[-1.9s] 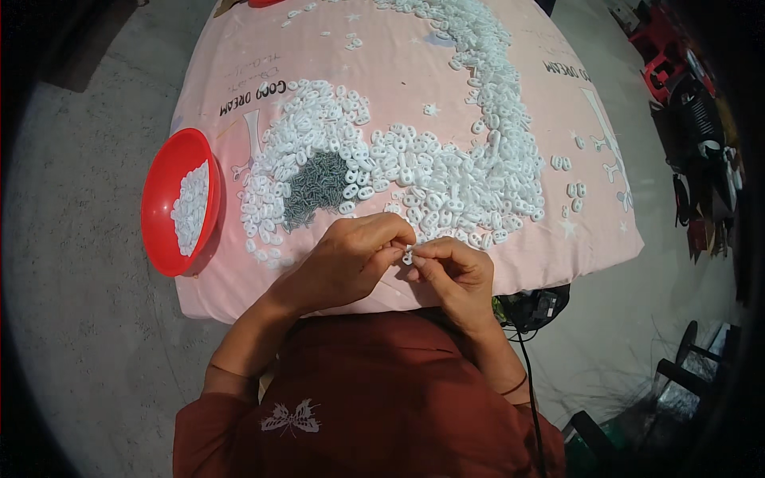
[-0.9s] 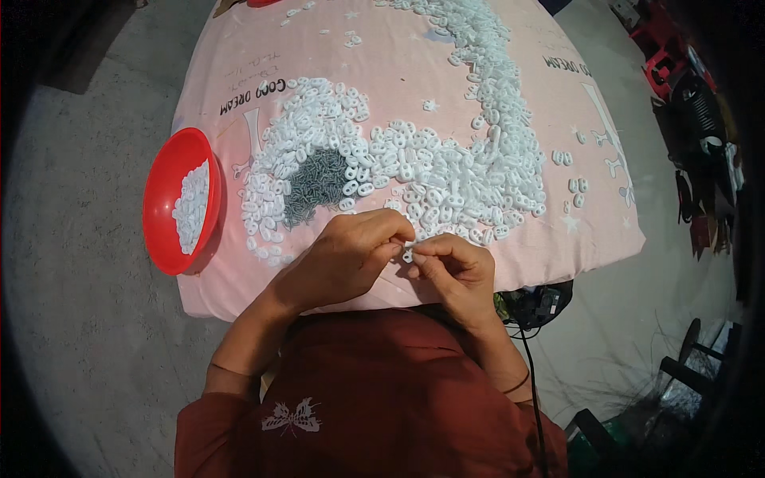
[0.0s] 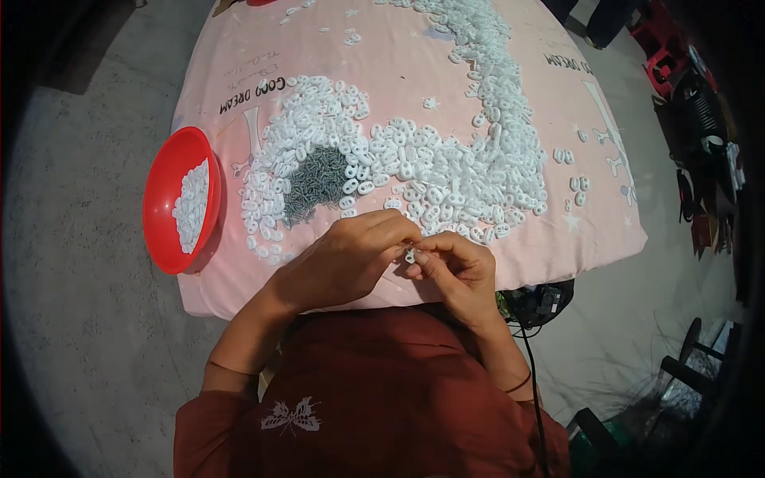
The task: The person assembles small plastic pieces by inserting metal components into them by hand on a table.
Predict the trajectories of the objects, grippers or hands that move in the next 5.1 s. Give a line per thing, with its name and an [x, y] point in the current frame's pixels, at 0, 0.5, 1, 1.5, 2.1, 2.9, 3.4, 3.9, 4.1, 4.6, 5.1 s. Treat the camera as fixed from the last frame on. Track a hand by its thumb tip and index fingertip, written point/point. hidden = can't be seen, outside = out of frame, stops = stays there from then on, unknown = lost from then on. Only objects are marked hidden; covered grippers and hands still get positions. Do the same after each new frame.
white oval two-hole plastic shell: [349, 214] [349, 214] [349, 214] [350, 219] [375, 218] [407, 240] stops
left hand: [401, 246]/[412, 242] [353, 220]/[356, 218] [333, 207]/[336, 202] [344, 220]/[344, 213] [370, 221]/[374, 212] [400, 248]/[401, 237] [395, 237]/[400, 228] [396, 239]/[401, 231] [398, 240]/[400, 231] [396, 242]/[400, 232] [393, 245]/[394, 234]

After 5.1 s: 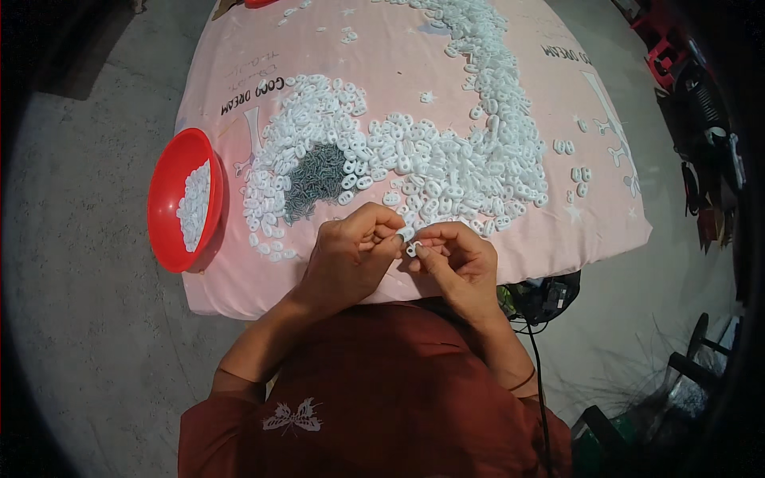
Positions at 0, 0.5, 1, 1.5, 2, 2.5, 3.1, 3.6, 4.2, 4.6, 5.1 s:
small white plastic insert: [412, 250] [413, 248] [416, 246] [419, 244] [421, 241] [425, 246] [428, 248] [227, 182] hidden hidden hidden
white oval two-hole plastic shell: [405, 233] [408, 237] [413, 239] [415, 236] [419, 235] [423, 240] [427, 246] [226, 182] hidden hidden hidden
small white plastic insert: [367, 223] [367, 223] [367, 223] [367, 223] [367, 223] [367, 223] [367, 223] [367, 223] [367, 223] [368, 222] [407, 243]
left hand: [392, 239]/[393, 228] [399, 242]/[401, 232] [411, 251]/[409, 232] [418, 254]/[413, 226] [418, 248]/[416, 227] [421, 254]/[421, 233] [426, 260]/[430, 241] [228, 192]/[227, 181] [321, 221]/[324, 216] [360, 226]/[363, 221] [398, 243]/[403, 243]
right hand: [421, 252]/[419, 234] [423, 252]/[417, 227] [426, 248]/[418, 226] [428, 247]/[423, 228] [432, 247]/[424, 222] [435, 249]/[428, 228] [437, 249]/[430, 233] [450, 240]/[446, 216] [446, 242]/[439, 222] [439, 243]/[433, 224] [416, 254]/[416, 241]

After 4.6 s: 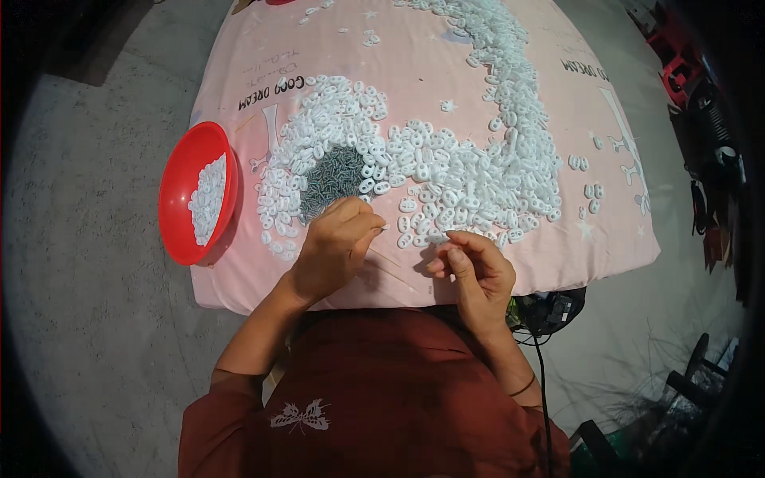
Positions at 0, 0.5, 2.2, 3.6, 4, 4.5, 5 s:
small white plastic insert: [384, 227] [421, 250] [420, 242] [414, 253] [414, 254] stops
left hand: [375, 231]/[378, 225] [412, 250]/[417, 250] [341, 217]/[342, 213] [408, 246]/[409, 230] [408, 245]/[410, 231] [414, 251]/[421, 241] [418, 252]/[427, 246]
right hand: [453, 252]/[448, 233] [429, 261]/[430, 248] [434, 249]/[425, 235] [426, 255]/[421, 252] [427, 255]/[420, 254] [427, 258]/[423, 252] [427, 259]/[427, 251]

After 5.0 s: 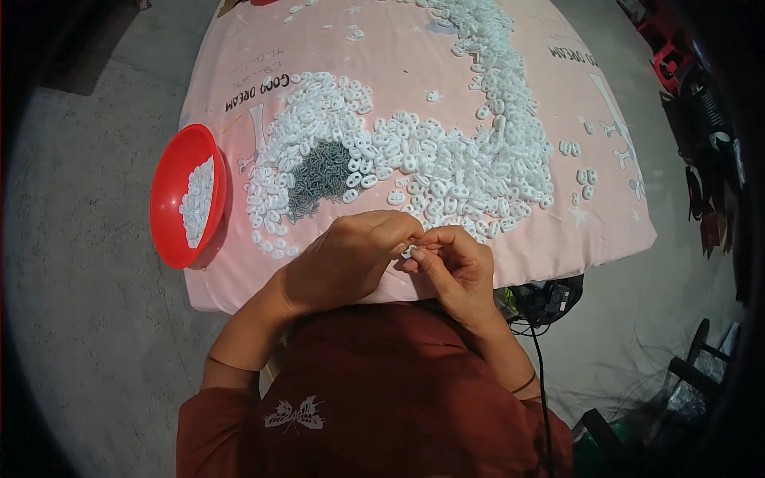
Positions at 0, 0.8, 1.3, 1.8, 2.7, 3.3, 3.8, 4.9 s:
small white plastic insert: [408, 252] [426, 240] [430, 240] [427, 239] [417, 245] stops
white oval two-hole plastic shell: [350, 195] [350, 195] [350, 195] [351, 200] [408, 224] [409, 229] [412, 230] [414, 238]
left hand: [408, 245]/[417, 238] [377, 197]/[383, 196] [336, 182]/[341, 177] [345, 201]/[346, 194] [396, 225]/[403, 217] [399, 229]/[407, 220] [402, 234]/[407, 225] [410, 250]/[414, 229]
right hand: [418, 252]/[417, 244] [435, 244]/[428, 226] [441, 245]/[433, 229] [440, 243]/[431, 231] [428, 247]/[422, 239] [425, 248]/[418, 239] [425, 250]/[424, 233] [426, 249]/[421, 227]

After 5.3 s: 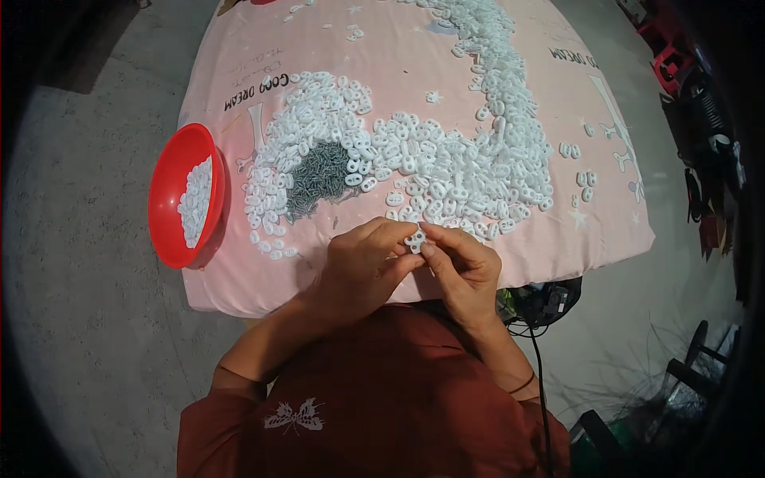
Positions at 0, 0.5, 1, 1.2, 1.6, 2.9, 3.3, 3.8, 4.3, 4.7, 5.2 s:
small white plastic insert: [416, 246] [415, 249] [420, 253] [424, 253] [354, 215] hidden hidden hidden hidden hidden hidden
white oval two-hole plastic shell: [415, 239] [414, 244] [419, 250] [423, 251] [353, 213] hidden hidden hidden hidden hidden hidden
small white plastic insert: hidden hidden hidden hidden hidden hidden hidden [397, 212] [417, 227] [423, 231] [425, 233]
left hand: [416, 257]/[416, 230] [411, 258]/[412, 236] [417, 259]/[422, 241] [421, 262]/[428, 247] [348, 230]/[344, 211] [390, 204]/[390, 192] [395, 216]/[396, 211] [395, 213]/[396, 206] [400, 227]/[404, 225] [404, 232]/[405, 230] [409, 232]/[415, 225]
right hand: [426, 249]/[422, 227] [426, 253]/[419, 231] [431, 255]/[423, 239] [434, 255]/[428, 240] [442, 253]/[442, 221] [450, 238]/[447, 218] [440, 233]/[438, 220] [441, 235]/[440, 219] [431, 236]/[427, 229] [435, 235]/[430, 238] [434, 235]/[428, 238]

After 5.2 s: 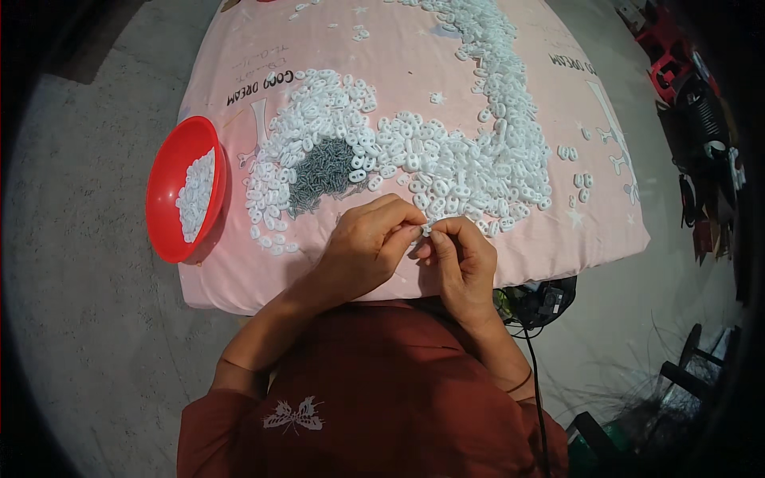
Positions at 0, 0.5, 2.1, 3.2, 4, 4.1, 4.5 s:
left hand: [411, 229]/[417, 222] [415, 234]/[415, 230] [330, 214]/[329, 213] [341, 203]/[346, 208] [360, 204]/[349, 211] [362, 203]/[350, 209] [364, 204]/[361, 214]

